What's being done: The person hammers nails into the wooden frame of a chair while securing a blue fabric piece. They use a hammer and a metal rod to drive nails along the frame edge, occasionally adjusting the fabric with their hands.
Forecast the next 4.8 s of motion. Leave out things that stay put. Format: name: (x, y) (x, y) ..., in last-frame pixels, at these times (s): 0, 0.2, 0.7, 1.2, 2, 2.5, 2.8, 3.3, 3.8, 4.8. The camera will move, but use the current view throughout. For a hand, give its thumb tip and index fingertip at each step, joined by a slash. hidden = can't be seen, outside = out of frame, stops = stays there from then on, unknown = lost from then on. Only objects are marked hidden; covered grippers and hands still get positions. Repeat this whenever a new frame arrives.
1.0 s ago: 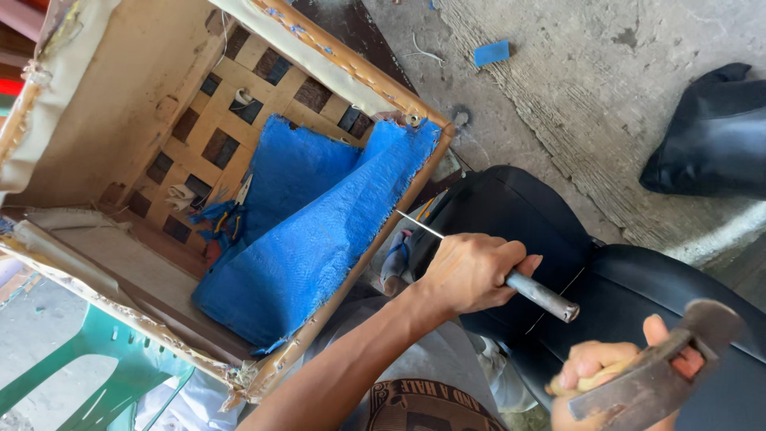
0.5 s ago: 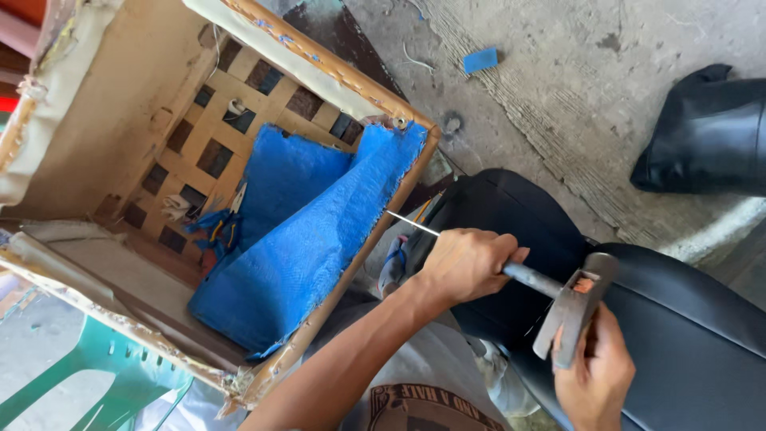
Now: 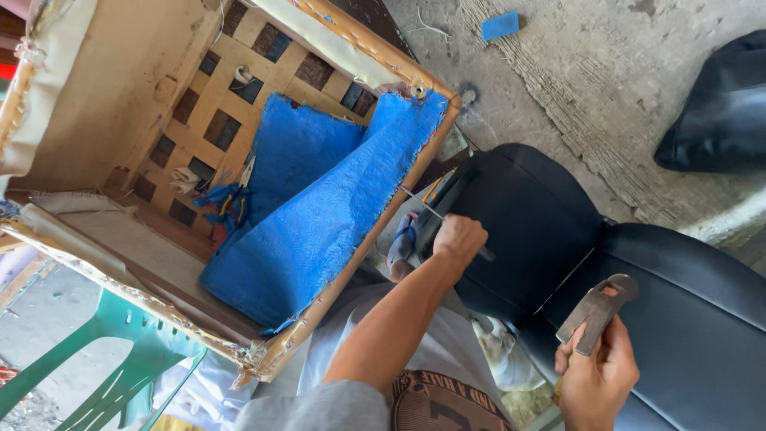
claw hammer with wooden handle: (592, 326) (591, 335) (588, 322) (508, 290) (432, 267) (413, 242) (427, 260) (430, 264) (428, 333) (446, 375)
long screwdriver with gray handle: (449, 224) (428, 210) (463, 241) (451, 249) (422, 242) (408, 218) (413, 230) (410, 227) (414, 294) (414, 326)
left hand: (465, 243)/(465, 244) (450, 229)/(450, 229) (475, 265)/(473, 268) (469, 272)/(465, 271) (390, 220)/(379, 182) (381, 212)/(379, 180) (384, 208)/(386, 181) (391, 206)/(378, 189) (377, 195)/(371, 200) (414, 259)/(415, 251)
right hand: (584, 323)/(591, 300) (581, 335)/(591, 312) (578, 321)/(582, 303) (505, 288)/(505, 278) (422, 261)/(432, 250) (402, 230)/(412, 222) (413, 261)/(425, 247) (415, 257)/(405, 254) (408, 332)/(408, 326) (416, 375)/(424, 340)

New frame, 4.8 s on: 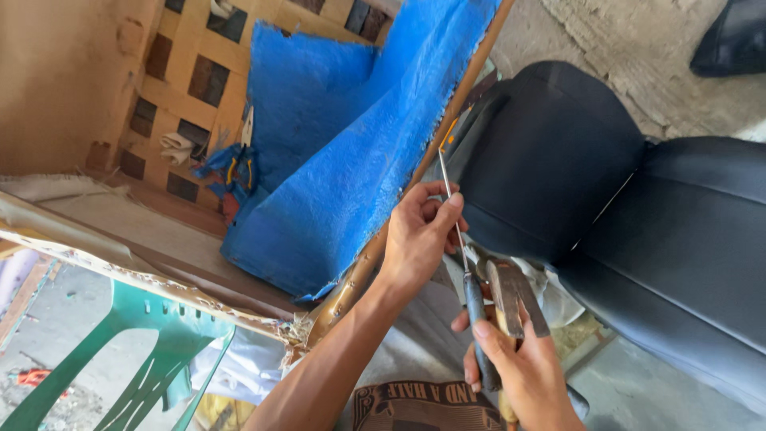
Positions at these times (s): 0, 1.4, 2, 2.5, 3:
claw hammer with wooden handle: (512, 321) (560, 269) (573, 213) (613, 193) (662, 237)
long screwdriver with gray handle: (467, 273) (503, 247) (516, 218) (543, 194) (652, 207)
left hand: (457, 197)/(455, 191) (458, 184)/(455, 186) (620, 322)/(637, 285) (658, 280)/(680, 228) (648, 223)/(693, 175)
right hand: (479, 325)/(479, 287) (528, 275)/(517, 304) (568, 230)/(535, 228) (624, 208)/(604, 196) (672, 259)/(629, 284)

